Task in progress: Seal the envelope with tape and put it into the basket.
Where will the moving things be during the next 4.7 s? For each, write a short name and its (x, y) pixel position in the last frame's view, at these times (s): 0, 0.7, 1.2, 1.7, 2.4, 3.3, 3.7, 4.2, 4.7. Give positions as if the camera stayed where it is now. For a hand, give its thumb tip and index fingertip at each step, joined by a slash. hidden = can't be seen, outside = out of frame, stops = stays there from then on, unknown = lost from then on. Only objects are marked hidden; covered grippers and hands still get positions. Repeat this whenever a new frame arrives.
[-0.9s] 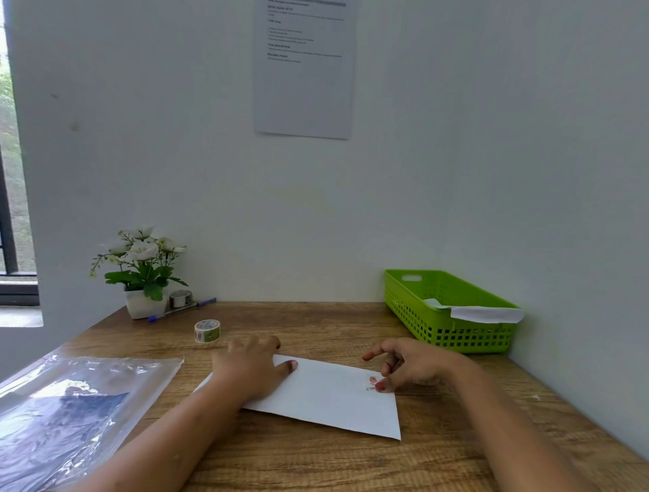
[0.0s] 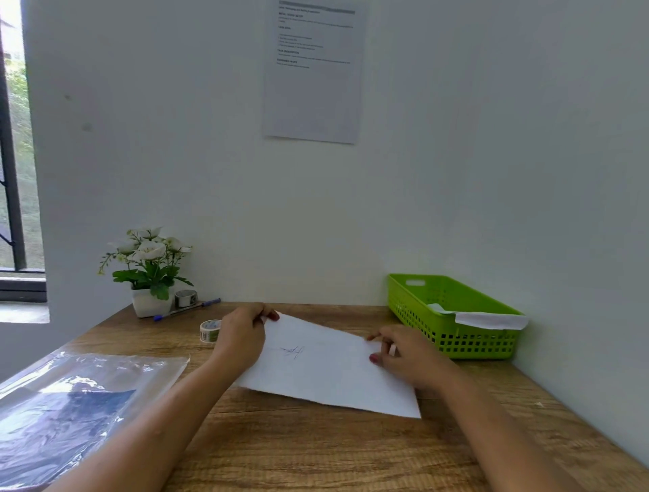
white paper envelope: (324, 367) (331, 367) (330, 369) (328, 368) (329, 316) (382, 293) (445, 279) (495, 296) hidden
left hand: (252, 313)/(274, 317) (267, 318)/(286, 320) (264, 322)/(282, 322) (267, 322)/(285, 323) (277, 321)/(275, 299) (372, 313)/(386, 296) (441, 299)/(453, 278) (474, 297)/(485, 293) (416, 306)/(417, 291)
right hand: (370, 353)/(363, 337) (389, 358)/(385, 351) (387, 360)/(381, 350) (406, 349)/(396, 347) (324, 368)/(320, 324) (405, 307)/(398, 289) (477, 297)/(493, 268) (513, 304)/(507, 283) (495, 305)/(491, 289)

